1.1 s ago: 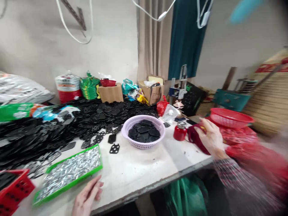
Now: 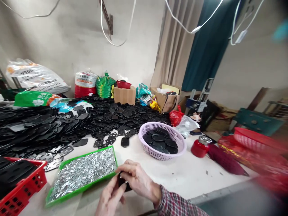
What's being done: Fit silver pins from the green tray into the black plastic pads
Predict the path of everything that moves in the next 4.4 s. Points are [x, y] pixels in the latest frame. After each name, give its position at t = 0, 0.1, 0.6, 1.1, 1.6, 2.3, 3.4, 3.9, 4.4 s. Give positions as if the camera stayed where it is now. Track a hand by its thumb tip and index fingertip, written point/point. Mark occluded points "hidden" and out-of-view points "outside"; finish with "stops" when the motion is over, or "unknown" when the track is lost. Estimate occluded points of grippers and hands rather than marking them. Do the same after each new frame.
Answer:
perforated black plate: [124, 182] [123, 182] [113, 181] [105, 180] [104, 181] [105, 185] [114, 182] hidden hidden
black plastic pad: hidden hidden hidden [142, 135] [112, 171] [106, 187] [117, 185] [120, 194] [123, 205]
left hand: [126, 183]/[125, 174] [126, 181]/[125, 176] [110, 180]/[110, 178] [100, 182]/[98, 180] [101, 184]/[99, 180] [99, 186]/[98, 180] unknown
right hand: [124, 171]/[116, 171] [127, 163]/[119, 160] [144, 142]/[146, 140] [143, 140]/[142, 139] [114, 178]/[117, 163] [107, 190]/[110, 175] [121, 186]/[124, 170] unknown

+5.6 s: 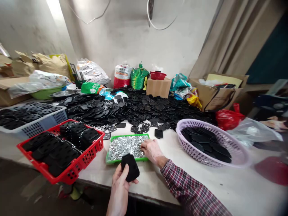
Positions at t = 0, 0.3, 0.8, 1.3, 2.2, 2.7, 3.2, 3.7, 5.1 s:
black plastic pad: [130, 167] [131, 167] [133, 167] [147, 171] [151, 177] [145, 184] [122, 180] [127, 175] [143, 179]
silver pin: hidden [142, 145] [139, 152] [150, 154] [154, 160] hidden hidden hidden hidden
silver pin: hidden hidden hidden hidden hidden hidden hidden [136, 147] [144, 161]
left hand: [128, 164]/[128, 160] [129, 164]/[129, 160] [132, 164]/[134, 159] [145, 166]/[148, 159] [144, 169]/[148, 163] [137, 176]/[146, 180] [114, 175]/[119, 167] [129, 169]/[123, 158] [149, 173]/[143, 160]
right hand: [142, 147]/[142, 151] [145, 146]/[141, 148] [139, 153]/[137, 152] [153, 153]/[152, 152] [155, 159]/[154, 162] [149, 173]/[145, 161] [136, 148]/[135, 154] [138, 147]/[136, 149] [150, 165]/[144, 163]

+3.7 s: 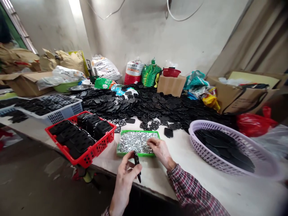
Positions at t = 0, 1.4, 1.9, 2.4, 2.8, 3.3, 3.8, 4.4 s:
black plastic pad: [138, 167] [155, 173] [144, 177] [131, 168] [115, 156] [89, 143] [79, 143] [77, 145]
silver pin: [147, 142] [157, 156] hidden hidden hidden hidden hidden hidden
left hand: [140, 162]/[134, 151] [160, 168]/[154, 155] [146, 172]/[149, 160] unknown
right hand: [148, 142]/[146, 145] [162, 160]/[157, 158] [150, 165]/[140, 161] [137, 150]/[133, 145] [125, 149]/[124, 140] [99, 137]/[96, 131] [88, 137]/[84, 135] [90, 136]/[85, 135]

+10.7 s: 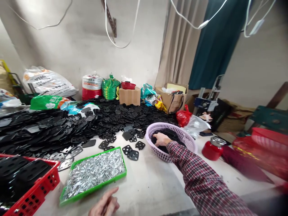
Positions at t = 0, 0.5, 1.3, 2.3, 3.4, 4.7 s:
black plastic pad: hidden [155, 138] [111, 188] [115, 192] [110, 186] [93, 205]
perforated black plate: [133, 155] [133, 155] [131, 155] [113, 187] [108, 183] hidden
right hand: [153, 141]/[153, 138] [154, 134]/[150, 128] [132, 159]/[132, 154] [119, 179]/[120, 180] [115, 190]/[108, 186] [107, 173]/[106, 176]

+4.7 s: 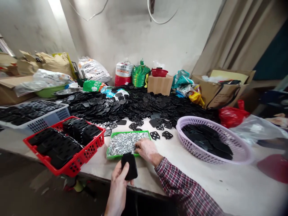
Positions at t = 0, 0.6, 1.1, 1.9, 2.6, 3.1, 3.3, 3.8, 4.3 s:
black plastic pad: [130, 166] [131, 165] [138, 168] [146, 170] [143, 175] [132, 177] [128, 176] [123, 175] [128, 173]
silver pin: hidden [139, 147] [145, 152] [148, 155] hidden hidden hidden hidden hidden
left hand: [129, 162]/[129, 158] [130, 162]/[132, 158] [138, 163]/[138, 157] [147, 168]/[146, 160] [136, 170]/[141, 166] [123, 169]/[128, 162] [119, 166]/[127, 160] [113, 164]/[125, 158] [119, 163]/[125, 158]
right hand: [137, 149]/[137, 151] [140, 144]/[138, 147] [146, 155]/[143, 147] [150, 154]/[149, 154] [145, 164]/[140, 155] [138, 156]/[134, 151] [138, 148]/[137, 151] [136, 146]/[134, 148] [139, 144]/[136, 147]

